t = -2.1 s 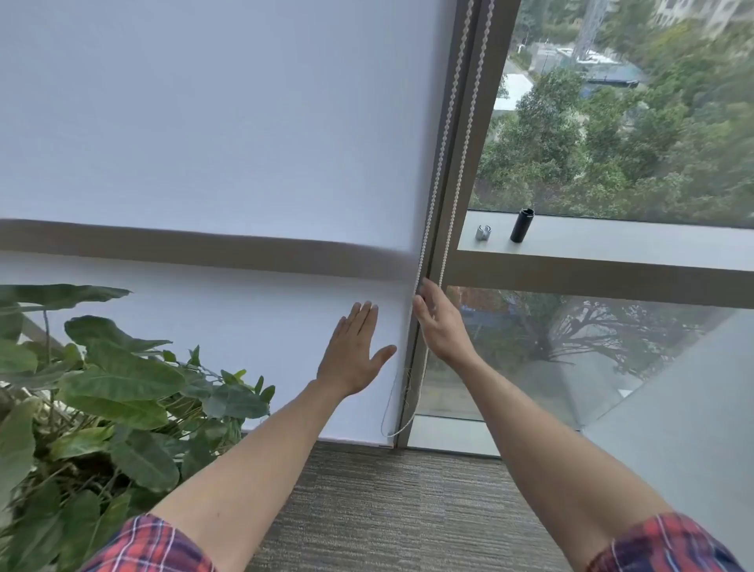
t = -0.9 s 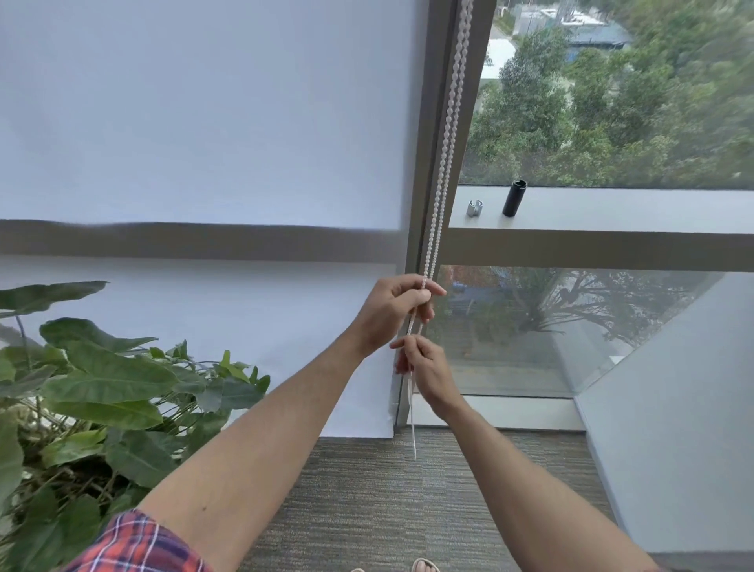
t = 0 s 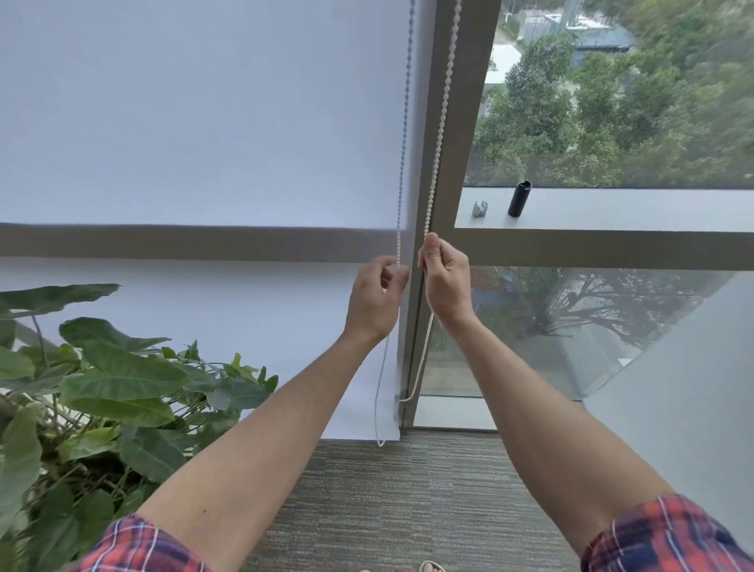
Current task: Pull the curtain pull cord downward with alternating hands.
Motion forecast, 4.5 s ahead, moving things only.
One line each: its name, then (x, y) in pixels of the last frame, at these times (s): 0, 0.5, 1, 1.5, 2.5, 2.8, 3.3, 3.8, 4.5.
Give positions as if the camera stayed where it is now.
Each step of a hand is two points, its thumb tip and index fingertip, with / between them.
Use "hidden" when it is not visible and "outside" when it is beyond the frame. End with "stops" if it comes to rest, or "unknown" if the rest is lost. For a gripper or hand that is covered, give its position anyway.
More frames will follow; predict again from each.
white beaded pull cord: (426, 236) (428, 254) (424, 267) (424, 266) (416, 269) (425, 272) (419, 274) (431, 248) (426, 243)
white roller blind: (212, 200) (221, 207) (240, 211) (238, 209) (233, 205) (247, 208) (238, 210) (241, 215) (225, 208)
left hand: (403, 266)/(401, 266) (425, 261)/(435, 271) (418, 275)/(437, 314) (418, 286)/(429, 325) (400, 288)/(425, 288) (424, 287)/(443, 315) (417, 301)/(425, 333) (427, 331)/(437, 357) (434, 242)/(458, 259)
right hand: (431, 234)/(425, 270) (416, 291)/(405, 313) (413, 339)/(414, 364) (445, 237)/(403, 257) (418, 303)/(408, 340) (420, 337)/(419, 372) (443, 267)/(413, 280) (437, 245)/(430, 289) (416, 338)/(422, 371)

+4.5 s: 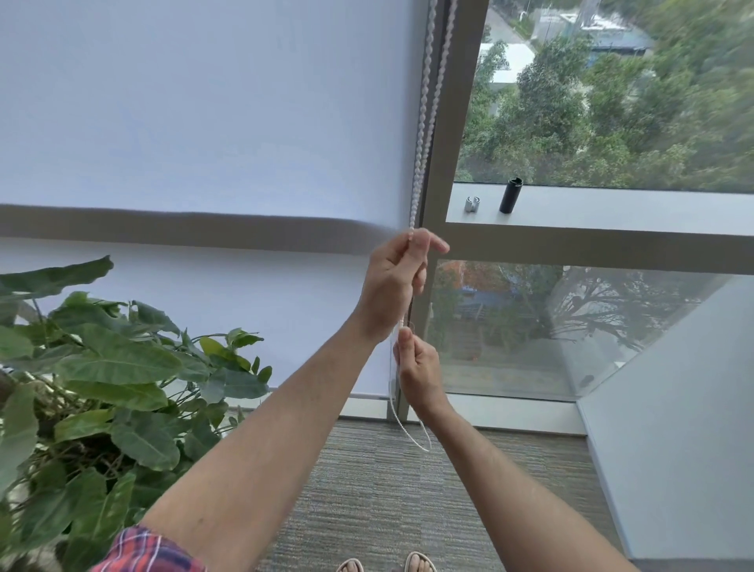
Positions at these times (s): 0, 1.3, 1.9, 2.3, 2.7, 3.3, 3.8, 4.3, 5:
white beaded pull cord: (412, 233) (434, 212) (414, 248) (411, 223) (410, 238) (431, 212) (423, 239) (424, 232) (435, 218)
white roller blind: (210, 189) (240, 185) (221, 176) (235, 172) (231, 172) (241, 171) (235, 165) (248, 156) (241, 168)
left hand: (417, 232)/(440, 249) (422, 287)/(427, 313) (395, 240)/(419, 237) (413, 223)/(428, 253) (409, 266)/(426, 290) (400, 277)/(422, 317) (411, 223)/(440, 246) (417, 245)/(424, 279) (416, 311)/(418, 341)
right hand: (401, 327)/(405, 359) (442, 201)/(430, 240) (414, 281)/(406, 309) (403, 295)/(398, 316) (440, 216)/(408, 221) (425, 210)/(413, 240) (411, 295)/(405, 318) (430, 305)/(407, 318) (439, 215)/(427, 250)

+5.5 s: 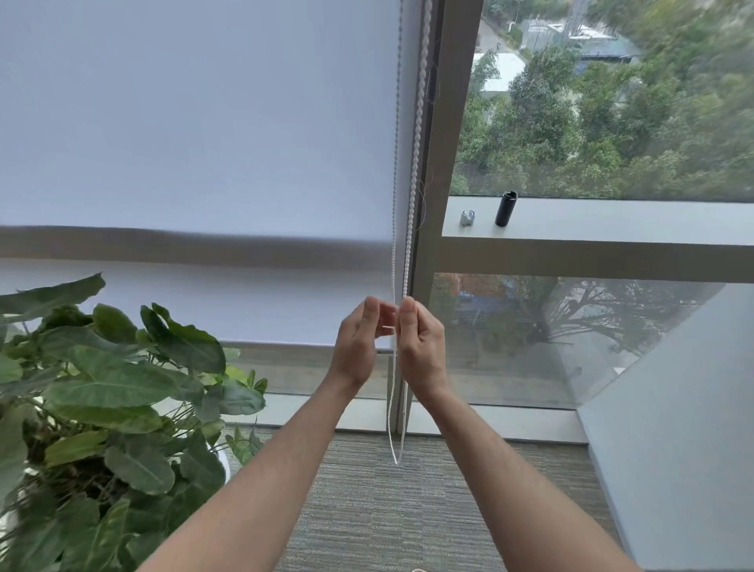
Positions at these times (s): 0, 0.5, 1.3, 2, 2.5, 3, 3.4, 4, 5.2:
white beaded pull cord: (405, 259) (400, 257) (402, 232) (399, 245) (393, 237) (392, 184) (390, 230) (388, 225) (395, 190)
white roller blind: (203, 171) (201, 166) (177, 153) (166, 125) (159, 111) (152, 99) (156, 82) (157, 80) (116, 24)
left hand: (370, 296)/(398, 315) (391, 272)/(402, 301) (389, 326)/(396, 350) (393, 259)/(404, 291) (383, 298)/(390, 322) (367, 286)/(397, 314) (355, 189)/(393, 206) (375, 237)/(385, 264) (384, 161)/(406, 174)
right hand: (406, 296)/(382, 310) (391, 333)/(388, 358) (398, 236)/(381, 274) (388, 312)/(383, 342) (407, 222)/(377, 219) (393, 177)/(370, 213) (385, 265)/(374, 299) (394, 257)/(369, 267) (377, 252)/(361, 288)

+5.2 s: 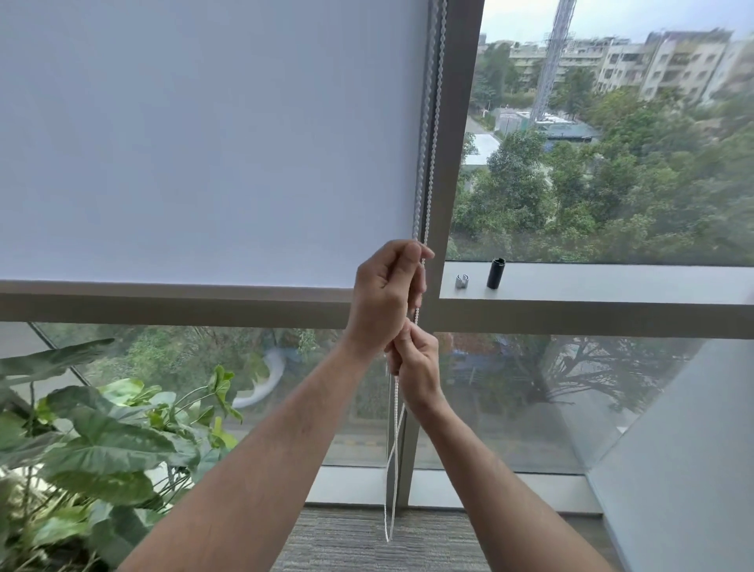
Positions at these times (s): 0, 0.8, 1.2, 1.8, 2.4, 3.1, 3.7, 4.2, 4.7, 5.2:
white beaded pull cord: (417, 265) (414, 287) (416, 245) (422, 210) (416, 201) (432, 119) (446, 100) outside outside outside
white roller blind: (209, 147) (205, 130) (198, 107) (163, 46) outside outside outside outside outside outside
left hand: (410, 244)/(429, 254) (408, 318)/(422, 332) (406, 343)/(421, 359) (416, 175)/(438, 206) (405, 248)/(420, 279) (429, 18)/(464, 71) (438, 152)/(448, 202) (364, 103)/(412, 148) outside (440, 64)/(460, 114)
right hand: (399, 317)/(387, 350) (429, 178)/(393, 202) (418, 237)/(400, 275) (419, 255)/(410, 289) outside/(404, 30) (421, 161)/(406, 202) outside outside/(393, 27) (440, 90)/(418, 155) outside

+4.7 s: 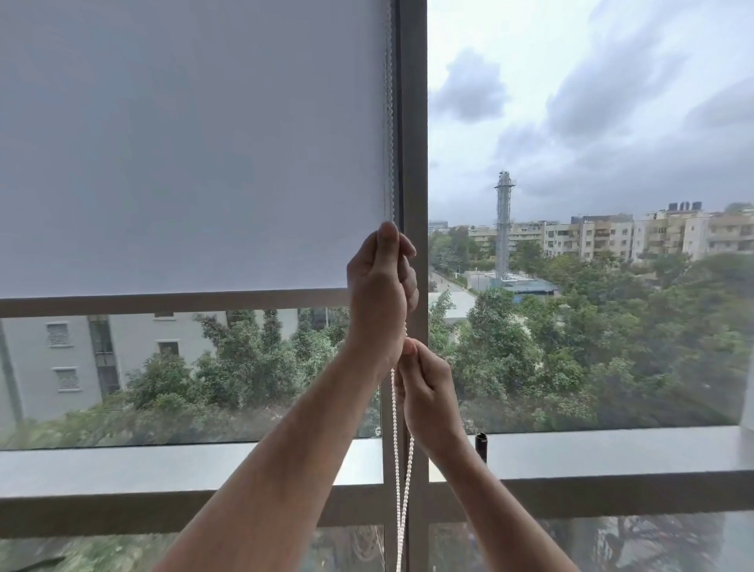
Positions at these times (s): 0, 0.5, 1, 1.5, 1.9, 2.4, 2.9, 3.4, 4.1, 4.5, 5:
white beaded pull cord: (401, 295) (398, 276) (405, 198) (398, 185) (400, 206) (397, 210) (398, 138) (392, 91) (387, 118) (404, 22) (397, 43)
white roller blind: (197, 153) (190, 114) (184, 64) (180, 27) (186, 10) outside outside outside outside outside outside
left hand: (390, 229)/(414, 258) (399, 322)/(415, 355) (337, 291)/(373, 317) (396, 157)/(417, 189) (398, 230)/(420, 257) (394, 247)/(411, 278) (366, 84)/(387, 113) (391, 98)/(416, 129) (379, 159)/(406, 188) (317, 48)/(354, 78) outside
right hand: (400, 340)/(390, 378) (407, 179)/(369, 197) (402, 187)/(386, 234) (398, 260)/(386, 302) (424, 151)/(404, 173) (399, 102)/(373, 114) (395, 156)/(371, 178) (433, 178)/(385, 195) (397, 25)/(367, 11) (409, 26)/(377, 55) (403, 98)/(388, 146)

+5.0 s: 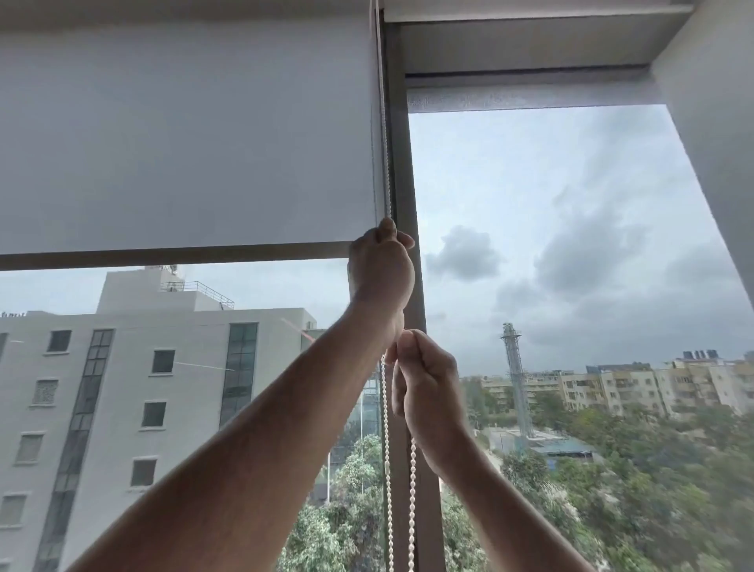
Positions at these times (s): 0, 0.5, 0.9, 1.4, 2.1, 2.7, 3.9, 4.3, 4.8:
white beaded pull cord: (392, 295) (397, 299) (387, 280) (397, 277) (392, 234) (390, 254) (373, 248) (388, 223) (409, 203)
white roller blind: (191, 127) (187, 115) (175, 102) (180, 87) (165, 56) (155, 45) (145, 7) outside outside
left hand: (384, 221)/(413, 249) (390, 316)/(416, 350) (377, 340)/(391, 399) (344, 234)/(374, 266) (386, 235)/(412, 265) (383, 310)/(398, 350) (373, 271)/(402, 287) (381, 291)/(400, 318) (347, 239)/(378, 273)
right hand: (400, 331)/(388, 371) (393, 215)/(372, 241) (374, 260)/(360, 265) (393, 306)/(382, 335) (431, 264)/(389, 280) (394, 239)/(375, 220) (409, 249)/(377, 261) (389, 208)/(369, 207) (417, 228)/(392, 241)

